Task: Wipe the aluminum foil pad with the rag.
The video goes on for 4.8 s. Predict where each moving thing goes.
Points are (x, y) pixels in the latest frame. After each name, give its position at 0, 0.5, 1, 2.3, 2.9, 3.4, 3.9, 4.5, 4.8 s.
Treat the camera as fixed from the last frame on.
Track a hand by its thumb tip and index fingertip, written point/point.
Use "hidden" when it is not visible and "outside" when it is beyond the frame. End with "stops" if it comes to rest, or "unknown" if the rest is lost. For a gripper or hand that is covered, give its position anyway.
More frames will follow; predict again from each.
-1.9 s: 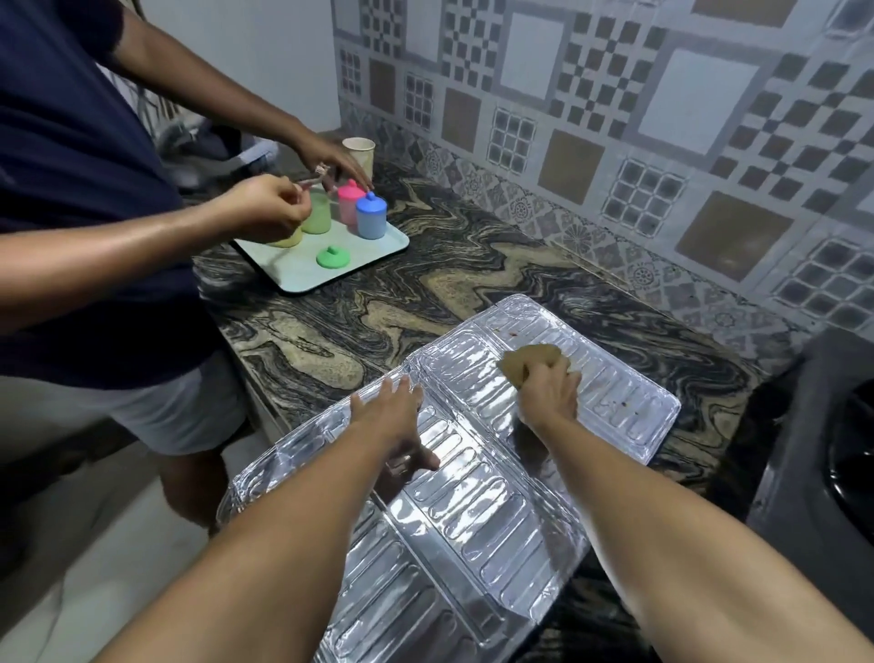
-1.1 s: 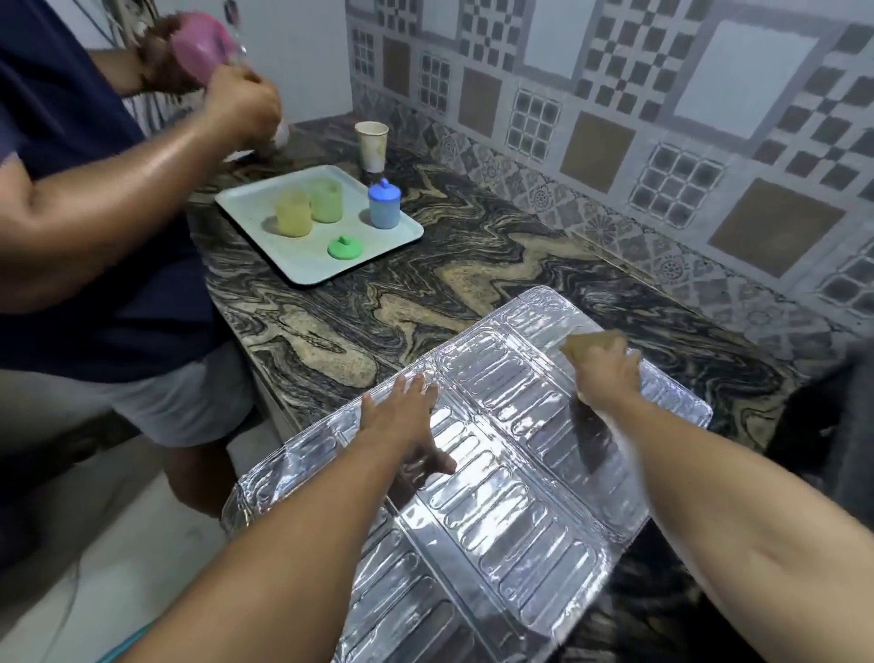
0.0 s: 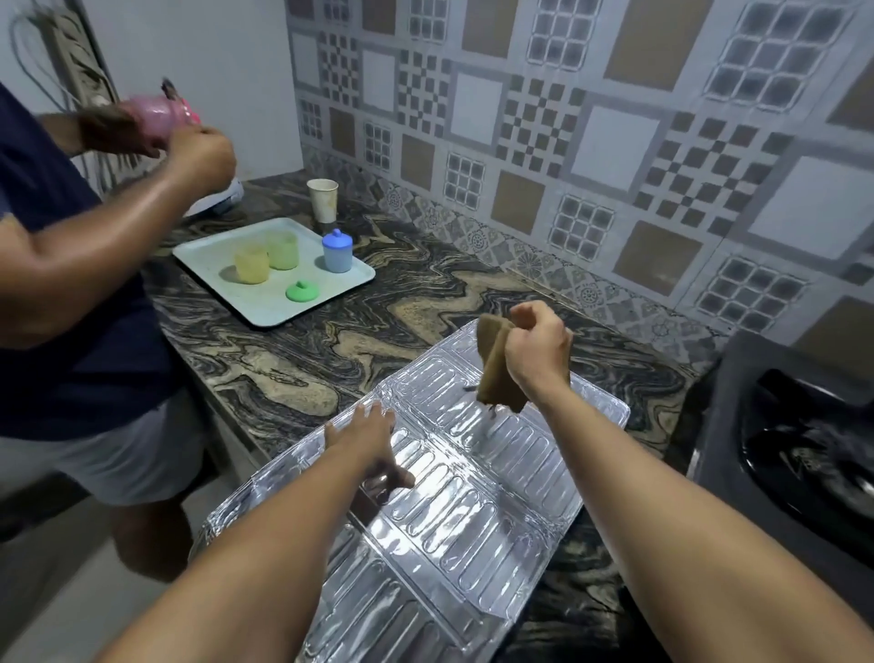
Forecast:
folding aluminum foil pad: (430, 499) (428, 502) (429, 488) (442, 479) (443, 476) (455, 472) (464, 476) (464, 487) (457, 491)
brown rag: (498, 364) (458, 408) (448, 384) (460, 367) (518, 342) (520, 331) (574, 370) (568, 400) (559, 433)
left hand: (419, 482)/(387, 405) (418, 483)/(389, 405) (413, 484)/(386, 401) (405, 429)/(383, 400) (414, 399)/(399, 375) (470, 406)/(442, 353) (483, 412)/(443, 364) (488, 415)/(449, 371) (489, 417)/(451, 369)
right hand: (522, 330)/(508, 314) (471, 411)/(450, 393) (417, 394)/(429, 361) (431, 393)/(416, 364) (489, 352)/(485, 327) (478, 353)/(470, 329) (541, 376)/(565, 362) (552, 412)/(580, 396) (541, 455)/(569, 416)

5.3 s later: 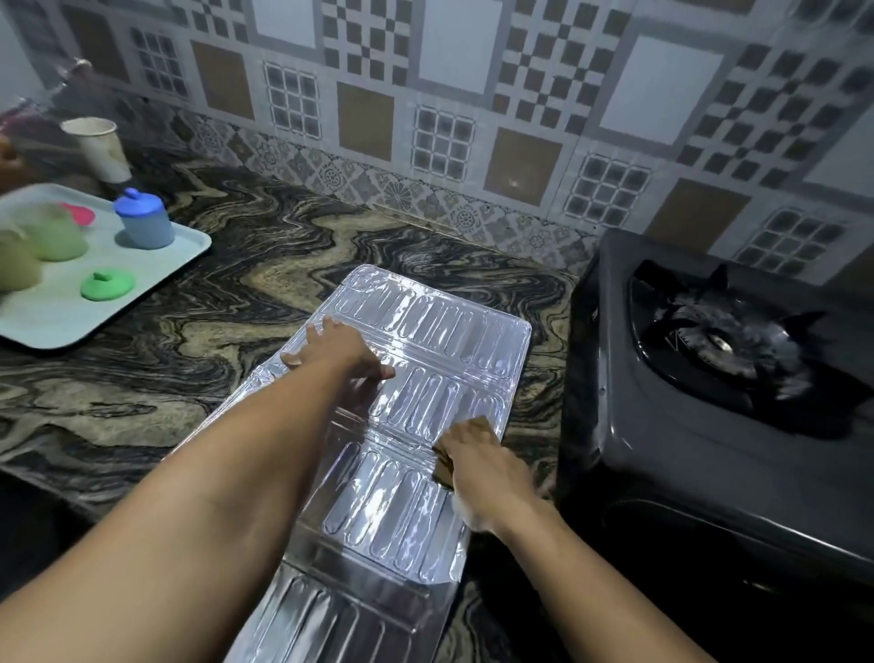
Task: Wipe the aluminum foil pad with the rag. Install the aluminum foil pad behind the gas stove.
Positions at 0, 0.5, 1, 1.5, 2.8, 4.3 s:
folding aluminum foil pad: (369, 465) (332, 473) (340, 491) (351, 509) (364, 592) (508, 345)
brown rag: (457, 458) (460, 480) outside outside stops
left hand: (398, 373)/(338, 326) (393, 461)/(405, 418) (390, 460)/(377, 431) (220, 510)/(204, 471) (65, 603)/outside outside
right hand: (470, 478)/(444, 432) (472, 478)/(445, 442) (520, 533)/(505, 531) (452, 544)/(453, 527) (252, 379)/(237, 323) (571, 138)/(531, 167)

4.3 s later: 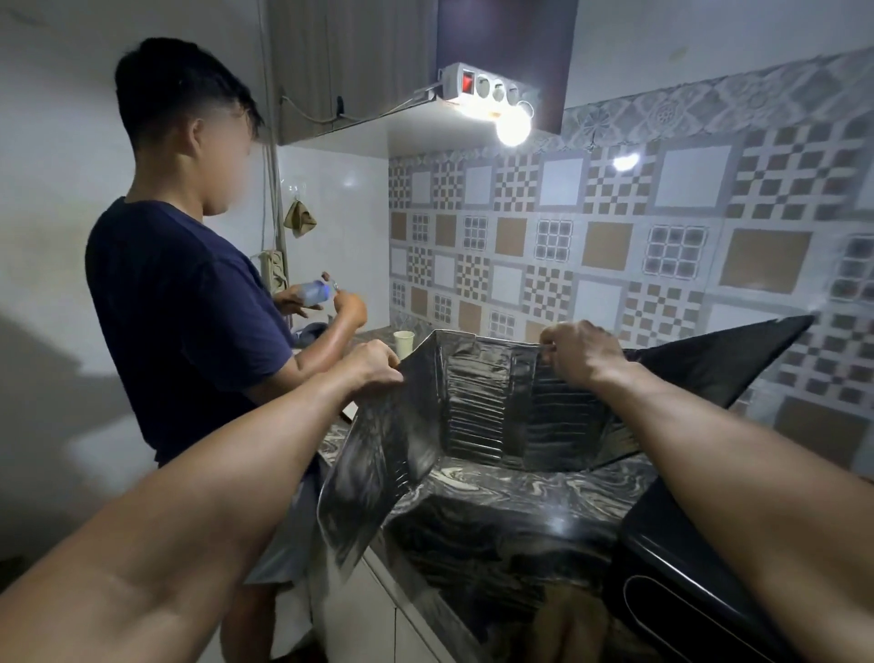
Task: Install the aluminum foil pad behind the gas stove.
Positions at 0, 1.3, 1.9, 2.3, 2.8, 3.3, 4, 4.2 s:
folding aluminum foil pad: (526, 407) (575, 383) (699, 356) (808, 375) (873, 408) outside (855, 410) (853, 411)
left hand: (395, 379)/(389, 386) (481, 323)/(466, 335) (573, 333)/(557, 335) (653, 343)/(653, 339) (718, 353)/(710, 355) (710, 373)/(708, 377) (725, 376)/(718, 380) (712, 369)/(699, 375)
right hand: (555, 347)/(545, 355) (656, 340)/(641, 340) (783, 303)/(763, 308) outside outside outside outside outside

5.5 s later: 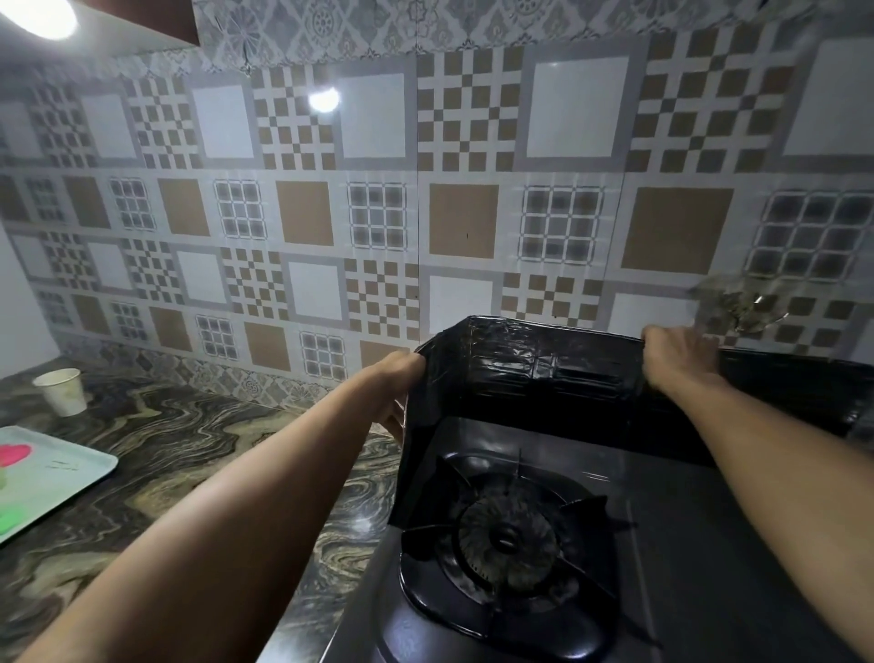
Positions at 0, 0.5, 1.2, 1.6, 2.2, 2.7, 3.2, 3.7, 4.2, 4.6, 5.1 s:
folding aluminum foil pad: (580, 387) (581, 388) (539, 376) (538, 377) (569, 384) (568, 385) (565, 386) (560, 386) (538, 384) (541, 384) (548, 387)
left hand: (427, 383)/(436, 400) (433, 357)/(434, 398) (367, 427)/(378, 434) (383, 431)/(388, 438) (399, 417)/(411, 433) (431, 397)/(410, 421) (415, 388)/(384, 403) (363, 415)/(368, 420) (402, 420)/(379, 435) (370, 442)/(382, 451) (384, 447)/(398, 460)
right hand: (667, 348)/(653, 341) (637, 351)/(630, 331) (444, 348)/(431, 331) (459, 357)/(443, 311) (616, 333)/(600, 330) (594, 357)/(592, 326) (582, 357)/(584, 322) (612, 329)/(599, 329) (578, 339)/(566, 325) (609, 333)/(597, 332) (599, 342)/(593, 325)

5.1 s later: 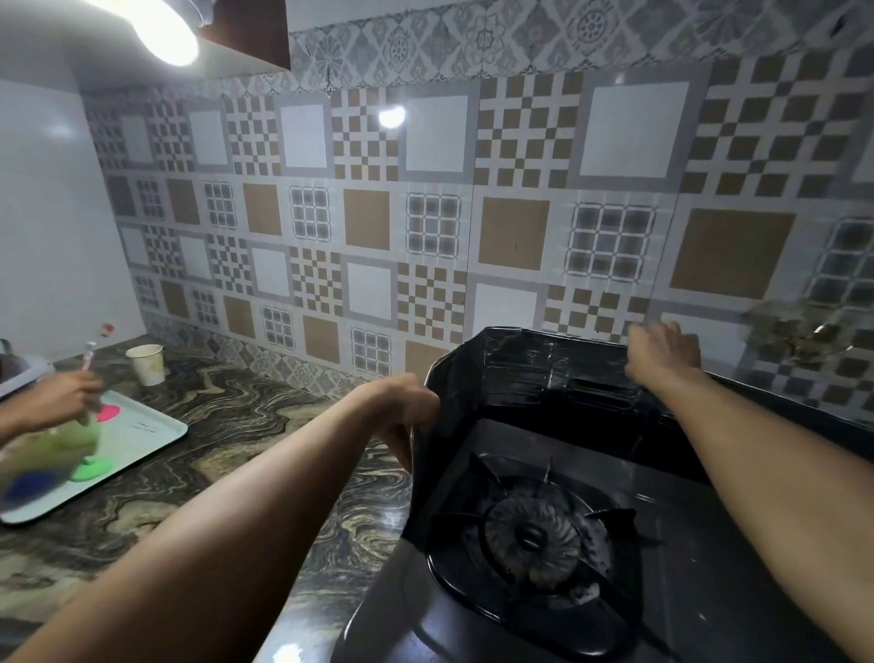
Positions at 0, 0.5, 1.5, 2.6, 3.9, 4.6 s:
folding aluminum foil pad: (583, 396) (578, 383) (579, 385) (585, 391) (558, 400) (550, 385)
left hand: (423, 434)/(435, 447) (404, 422)/(413, 425) (420, 421)/(417, 423) (439, 408)/(410, 408) (378, 450)/(363, 451) (386, 465)/(375, 497)
right hand: (640, 359)/(636, 342) (465, 378)/(448, 344) (527, 357)/(523, 312) (571, 370)/(568, 329) (497, 378)/(498, 337) (437, 378)/(452, 320)

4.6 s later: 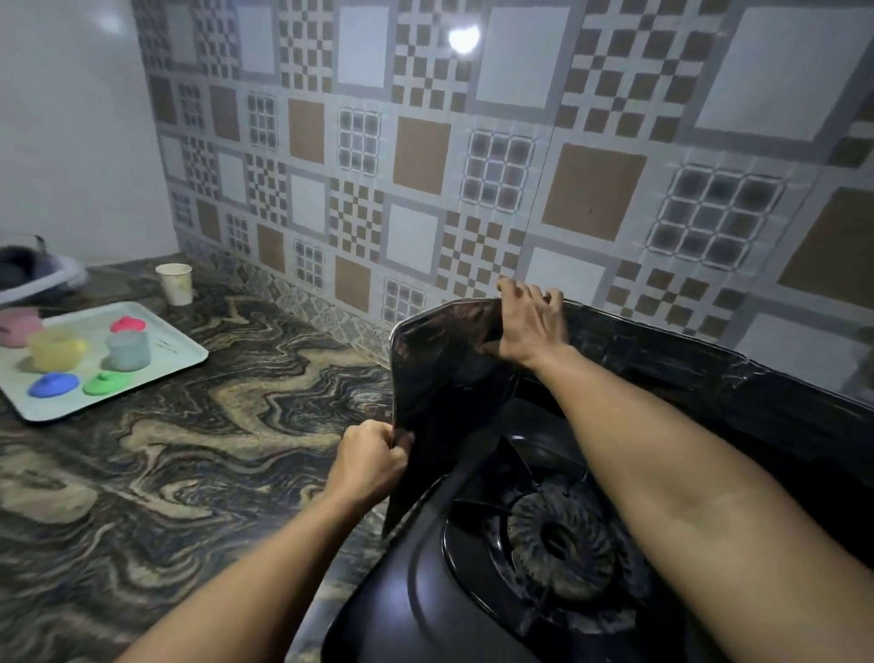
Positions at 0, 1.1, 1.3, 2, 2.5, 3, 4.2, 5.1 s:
folding aluminum foil pad: (608, 376) (612, 393) (611, 391) (614, 387) (620, 386) (634, 383) (637, 388) (650, 394)
left hand: (408, 432)/(392, 465) (443, 458)/(438, 464) (448, 461)/(442, 463) (450, 468)/(431, 474) (426, 442)/(406, 458) (473, 452)/(447, 475) (462, 465)/(435, 473) (442, 464)/(408, 460)
right hand: (474, 346)/(502, 284) (582, 310)/(558, 303) (570, 319)/(549, 290) (549, 311)/(559, 285) (619, 325)/(612, 316) (633, 334)/(624, 325) (650, 340)/(636, 322) (649, 350)/(642, 317)

